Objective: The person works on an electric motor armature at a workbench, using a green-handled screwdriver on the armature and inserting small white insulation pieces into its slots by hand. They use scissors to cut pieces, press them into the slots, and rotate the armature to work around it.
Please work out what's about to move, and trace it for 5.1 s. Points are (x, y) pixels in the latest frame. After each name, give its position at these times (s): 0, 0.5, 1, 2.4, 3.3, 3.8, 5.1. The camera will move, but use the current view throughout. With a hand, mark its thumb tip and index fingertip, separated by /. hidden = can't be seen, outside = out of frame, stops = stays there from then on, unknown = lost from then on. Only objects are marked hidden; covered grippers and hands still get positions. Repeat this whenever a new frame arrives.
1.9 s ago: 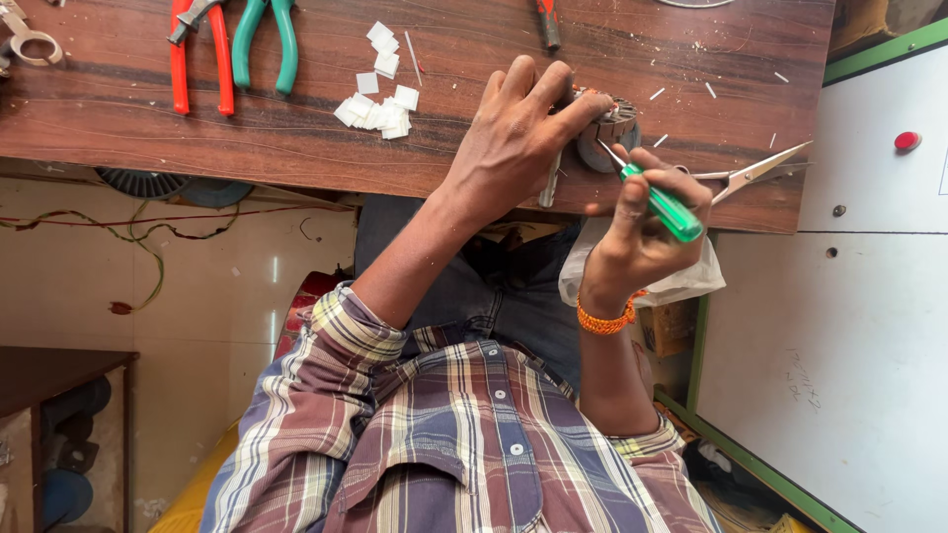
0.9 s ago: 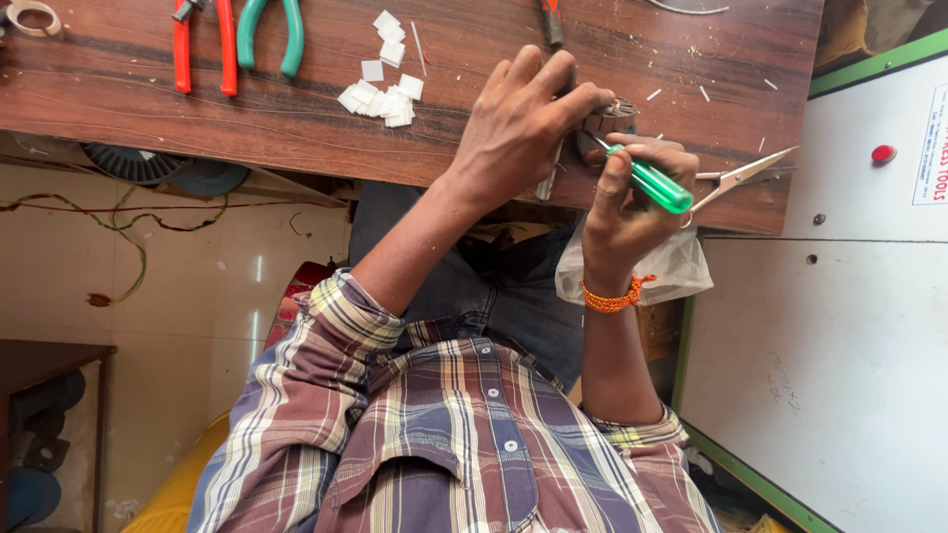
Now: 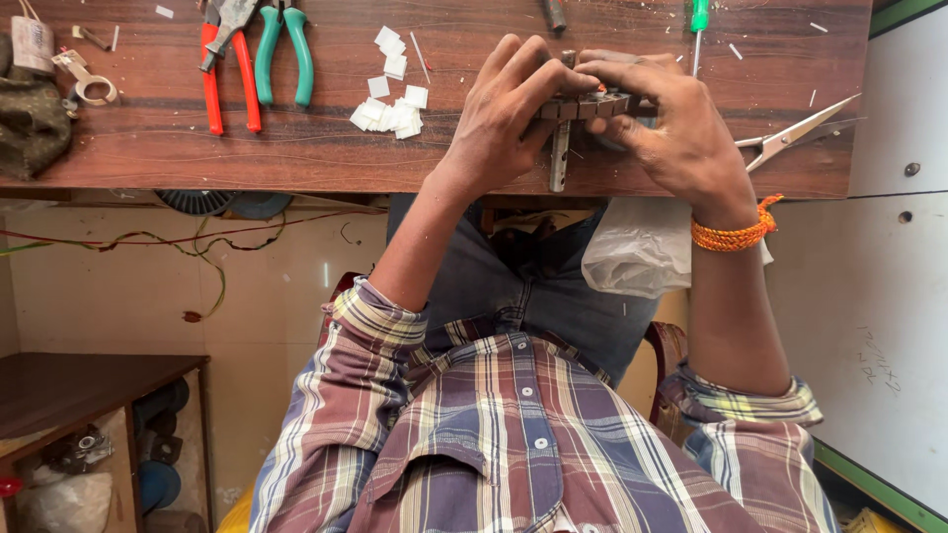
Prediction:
motor armature with shaft: (578, 104) (562, 70) (513, 84) (555, 15) stops
steel scissors: (775, 144) (775, 144) (775, 144) (735, 88) (788, 99) (533, 241) (756, 149)
small white insulation piece: (378, 86) (378, 86) (378, 86) (326, 102) (459, 188) (531, 196) (522, 192)
left hand: (557, 111)/(586, 77) (549, 78)/(569, 38) (512, 104)/(515, 45) (333, 110)/(307, 93) (430, 176)/(433, 162) (498, 177)/(499, 169) (484, 179)/(486, 171)
right hand: (591, 126)/(582, 61) (569, 88)/(566, 35) (522, 100)/(520, 50) (699, 39)/(714, 25) (735, 158)/(781, 120) (522, 328)/(502, 281) (734, 186)/(767, 148)

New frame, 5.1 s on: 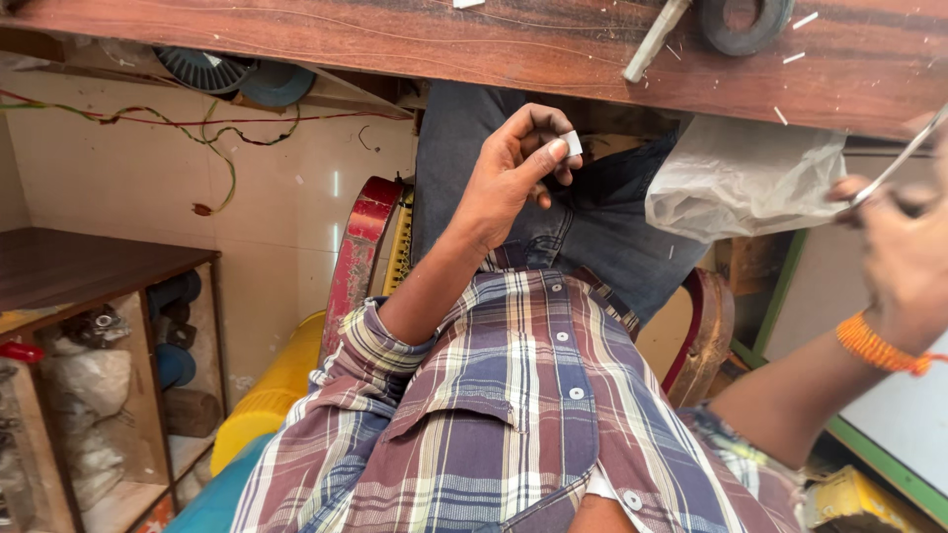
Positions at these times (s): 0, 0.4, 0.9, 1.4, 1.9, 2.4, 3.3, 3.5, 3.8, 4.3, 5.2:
steel scissors: (904, 155) (935, 53) stops
small white insulation piece: (570, 144) (590, 160) (611, 188) (600, 210) (606, 198) (605, 200) (603, 203) (607, 207) (607, 216) (610, 226) (595, 226)
left hand: (564, 140)/(566, 129) (584, 152)/(585, 151) (600, 185)/(602, 173) (589, 211)/(585, 206) (602, 207)/(604, 189) (605, 199)/(613, 180) (596, 206)/(597, 194) (598, 206)/(596, 201) (596, 219)/(591, 214) (604, 226)/(604, 211) (587, 230)/(586, 222)
right hand: (851, 191)/(905, 152) (740, 163)/(740, 129) (612, 194)/(620, 181) (604, 207)/(612, 198) (622, 200)/(616, 194) (618, 196)/(628, 190) (605, 208)/(618, 203) (608, 208)/(625, 208) (612, 218)/(623, 211) (604, 227)/(626, 214) (603, 223)/(605, 221)

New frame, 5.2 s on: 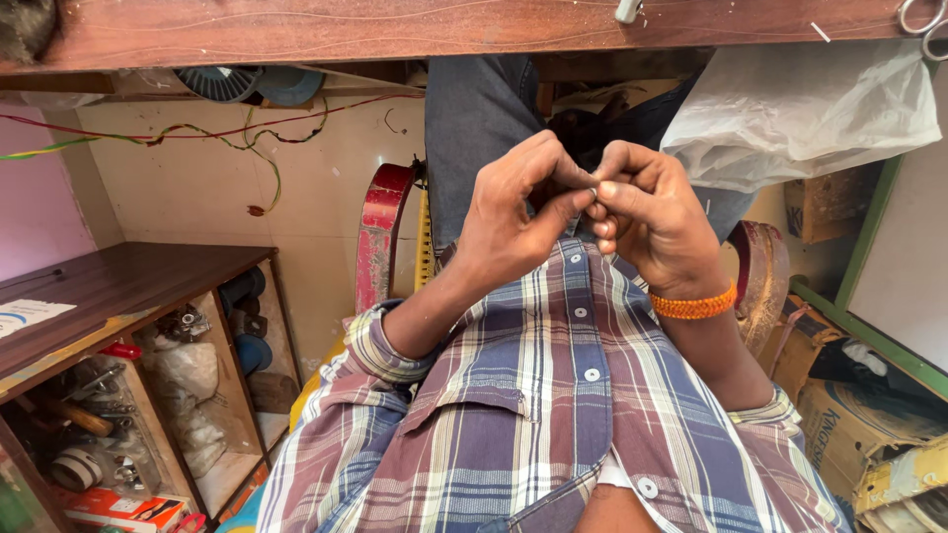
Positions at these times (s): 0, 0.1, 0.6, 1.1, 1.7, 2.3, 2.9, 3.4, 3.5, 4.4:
motor armature with shaft: (628, 7) (628, 7) outside outside outside outside outside outside outside outside
small white insulation piece: (595, 190) (605, 178) (759, 155) (913, 61) outside outside outside outside outside outside
left hand: (585, 195)/(581, 187) (594, 189)/(583, 185) (664, 2)/outside outside outside outside outside outside outside outside
right hand: (607, 185)/(610, 182) (616, 180)/(615, 178) (768, 165)/(761, 151) (910, 59)/(936, 53) outside outside outside outside outside outside

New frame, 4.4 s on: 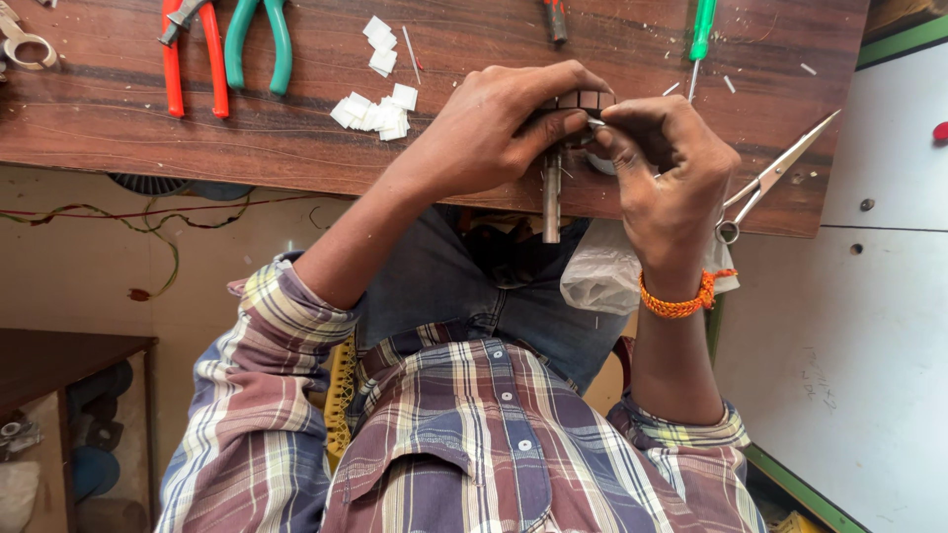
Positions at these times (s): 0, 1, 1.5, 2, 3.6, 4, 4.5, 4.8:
motor armature with shaft: (570, 111) (583, 109) (545, 98) (534, 109) (581, 126) (590, 130) (601, 104) (592, 101)
small white insulation piece: (595, 123) (534, 206) (534, 210) (665, 183) (682, 272) (637, 138) (629, 117) (615, 112)
left hand: (578, 125)/(596, 87) (564, 104)/(571, 93) (531, 112)/(523, 107) (505, 99)/(523, 93) (552, 125)/(541, 112) (589, 146)/(631, 54) (605, 115)/(632, 0) (607, 108)/(638, 27)
right hand: (604, 125)/(613, 115) (616, 242)/(619, 240) (549, 216)/(558, 205) (657, 181)/(662, 192) (687, 276)/(695, 271) (648, 148)/(683, 136) (636, 120)/(643, 116) (632, 120)/(628, 107)

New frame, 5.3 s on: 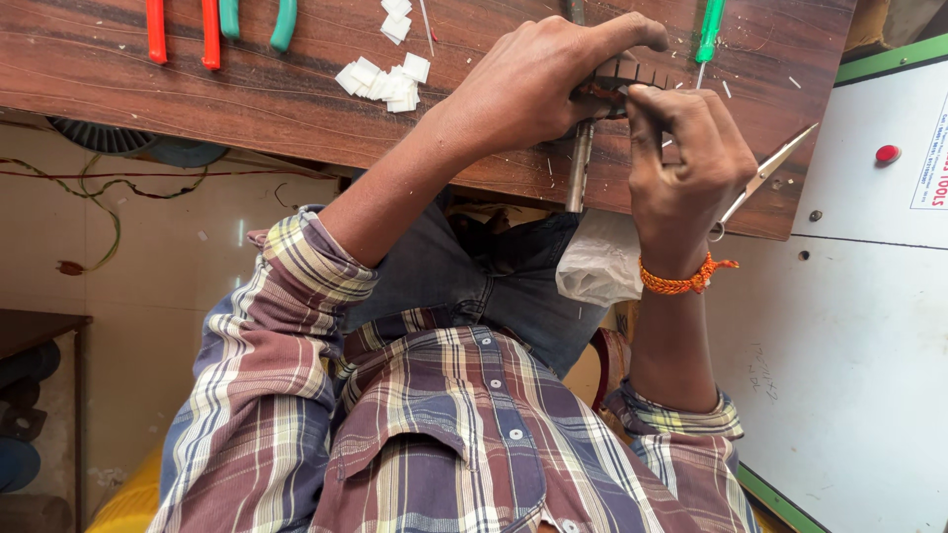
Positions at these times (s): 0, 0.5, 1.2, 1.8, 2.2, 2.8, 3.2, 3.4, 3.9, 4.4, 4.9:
motor armature with shaft: (610, 86) (611, 78) (614, 79) (621, 78) (596, 100) (594, 138) (587, 145) (589, 141) (587, 144) (587, 141) (582, 159)
small white insulation piece: (624, 92) (624, 90) (617, 89) (614, 103) (612, 112) (601, 162) hidden hidden hidden hidden hidden
left hand: (606, 92)/(662, 21) (603, 99)/(618, 25) (593, 104)/(610, 64) (601, 103)/(597, 78) (590, 124)/(595, 96) (589, 170)/(596, 93) (583, 177)/(582, 135) (584, 178)/(578, 139) (579, 180)/(579, 145) (581, 176)/(577, 139) (563, 183)/(573, 167)
right hand: (630, 97)/(641, 88) (641, 92)/(648, 85) (637, 100)/(631, 97) (637, 111)/(623, 97) (606, 120)/(634, 92) (594, 168)/(624, 105) (588, 168)/(608, 136) (593, 166)/(607, 136) (592, 169)/(606, 138) (594, 166)/(608, 142) (602, 178)/(614, 133)

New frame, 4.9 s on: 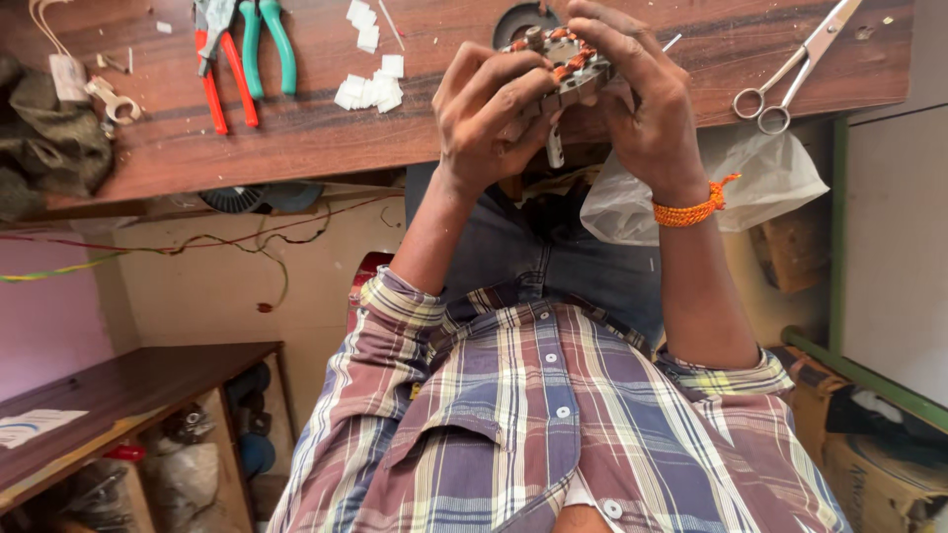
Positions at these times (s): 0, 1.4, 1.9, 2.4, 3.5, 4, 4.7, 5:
motor armature with shaft: (563, 67) (538, 68) (552, 50) outside outside outside (549, 12) (551, 9)
green-handled screwdriver: (671, 41) (671, 41) outside outside outside (626, 14) (597, 50) (595, 44)
left hand: (558, 102)/(549, 78) (532, 89)/(530, 54) (534, 95)/(533, 49) outside (539, 0)/outside (540, 16)/outside (544, 36)/outside (545, 36)/outside
right hand: (596, 80)/(584, 23) (559, 88)/(558, 34) unknown

